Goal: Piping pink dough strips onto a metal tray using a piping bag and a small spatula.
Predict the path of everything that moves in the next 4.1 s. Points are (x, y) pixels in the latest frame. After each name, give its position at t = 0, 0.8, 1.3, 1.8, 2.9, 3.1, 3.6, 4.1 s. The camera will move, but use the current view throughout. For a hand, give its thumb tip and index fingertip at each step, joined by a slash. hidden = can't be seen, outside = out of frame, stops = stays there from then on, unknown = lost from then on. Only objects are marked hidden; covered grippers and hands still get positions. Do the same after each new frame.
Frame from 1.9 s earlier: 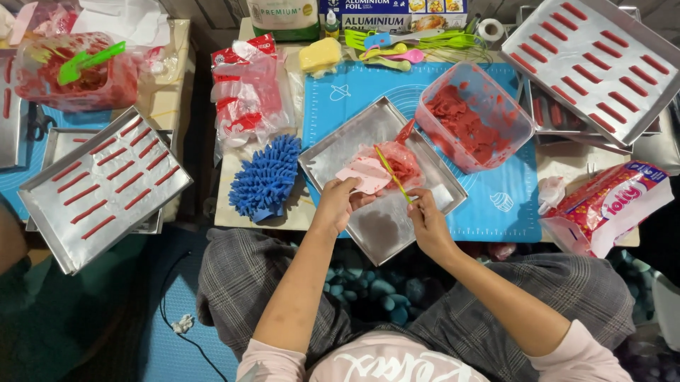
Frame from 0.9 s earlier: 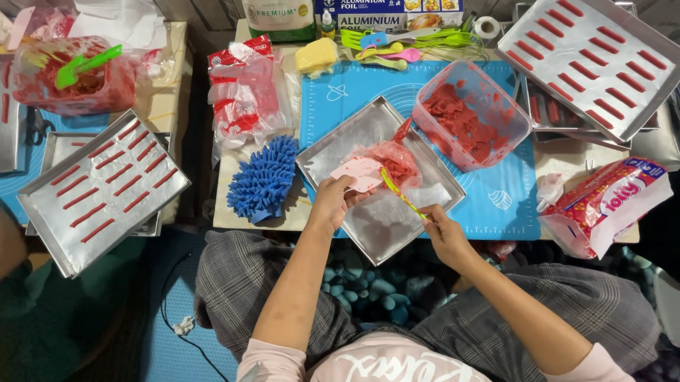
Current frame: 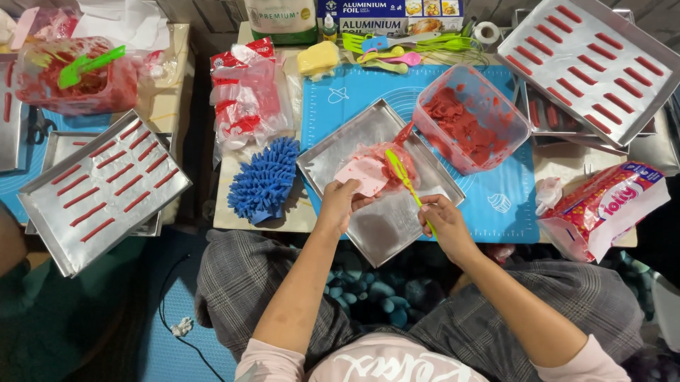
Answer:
small yellow-green spatula: (409, 186) (407, 193) (432, 196) (402, 191) (422, 187) (407, 181) (404, 190) (409, 194)
right hand: (424, 209)/(419, 202) (424, 219)/(421, 211) (451, 218)/(447, 208) (435, 215)/(424, 206) (433, 197)/(421, 194) (423, 204)/(414, 196) (426, 216)/(418, 208) (435, 220)/(428, 210)

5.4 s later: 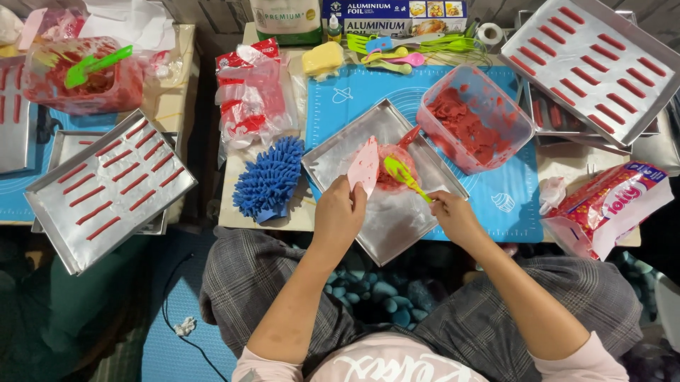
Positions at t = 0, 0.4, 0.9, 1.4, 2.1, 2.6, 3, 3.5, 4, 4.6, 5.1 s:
pink plastic dough scraper: (363, 168) (379, 185) (367, 181) (371, 183) (365, 180) (384, 189) (380, 184) (372, 174) (372, 178) (375, 179) (365, 169)
small yellow-green spatula: (414, 186) (420, 179) (422, 186) (412, 178) (423, 182) (429, 208) (430, 206) (433, 199) (428, 198) (426, 197) (426, 188)
left hand: (357, 184)/(354, 201) (355, 196)/(369, 185) (359, 184)/(366, 183) (361, 184)/(370, 184) (357, 195)/(349, 203) (376, 205)/(375, 204) (375, 197)/(374, 194) (365, 189)/(362, 191) (366, 189)/(358, 198) (371, 192)/(361, 201) (357, 182)/(349, 189)
right hand: (435, 205)/(428, 198) (445, 195)/(442, 190) (450, 192)/(448, 191) (442, 184)/(439, 182) (442, 203)/(433, 191) (435, 210)/(425, 203) (440, 212)/(431, 207) (448, 210)/(440, 203) (446, 209)/(438, 202) (442, 207)/(433, 201) (446, 202)/(438, 195)

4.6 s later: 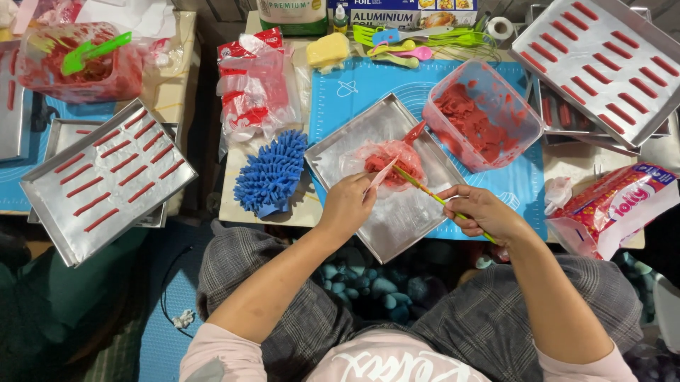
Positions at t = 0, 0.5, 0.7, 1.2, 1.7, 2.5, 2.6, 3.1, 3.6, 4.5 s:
pink plastic dough scraper: (380, 176) (371, 166) (361, 164) (363, 158) (365, 172) (380, 177) (381, 179) (377, 184) (379, 182) (383, 185)
small yellow-green spatula: (432, 195) (433, 187) (446, 169) (416, 189) (421, 176) (442, 175) (439, 175) (408, 187) (418, 169) (403, 174)
left hand: (376, 189)/(366, 199) (363, 179)/(354, 186) (352, 173)/(351, 178) (354, 169)/(354, 175) (355, 180)/(354, 186) (357, 185)/(375, 178) (361, 184)/(375, 180) (362, 185)/(375, 184) (359, 179)/(366, 183) (368, 182)/(372, 187)
right hand: (449, 206)/(439, 200) (453, 202)/(444, 194) (460, 191)/(455, 175) (445, 206)/(440, 200) (453, 197)/(444, 189) (463, 190)/(457, 180) (457, 190)/(450, 180) (430, 203)/(424, 196) (438, 188)/(432, 179) (426, 188)/(418, 184)

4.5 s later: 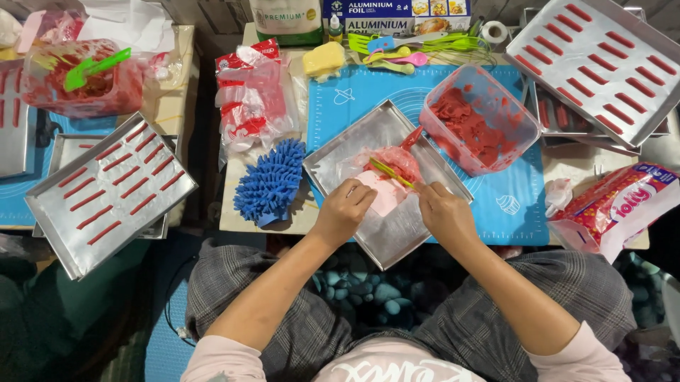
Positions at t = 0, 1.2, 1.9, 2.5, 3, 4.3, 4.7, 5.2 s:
pink plastic dough scraper: (381, 192) (371, 183) (371, 182) (345, 161) (354, 171) (365, 186) (358, 175) (366, 185)
small yellow-green spatula: (402, 180) (404, 182) (409, 178) (396, 190) (401, 184) (412, 191) (416, 193) (408, 181)
left hand: (367, 190)/(371, 194) (352, 184)/(360, 188) (346, 188)/(354, 187) (343, 175)/(336, 175) (353, 183)/(342, 174) (358, 196)/(354, 193) (349, 189)/(343, 188) (349, 197)/(359, 196)
right hand: (425, 194)/(417, 190) (424, 199)/(419, 193) (427, 195)/(423, 189) (420, 202)/(422, 205) (426, 198)/(422, 196) (420, 204)/(419, 196) (433, 210)/(427, 200) (443, 194)/(434, 192)

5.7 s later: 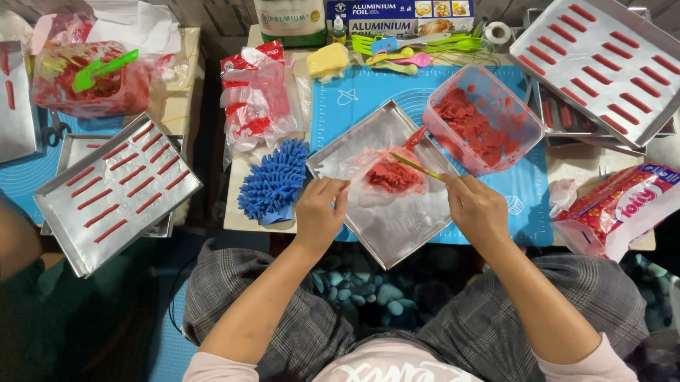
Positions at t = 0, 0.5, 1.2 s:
pink plastic dough scraper: (356, 175) (369, 185) (355, 180)
small yellow-green spatula: (423, 170) (418, 173) (417, 186)
left hand: (343, 187)/(347, 186) (363, 192)/(354, 183) (349, 186)/(342, 179)
right hand: (452, 184)/(445, 181) (433, 195)/(427, 180) (435, 205)/(426, 191)

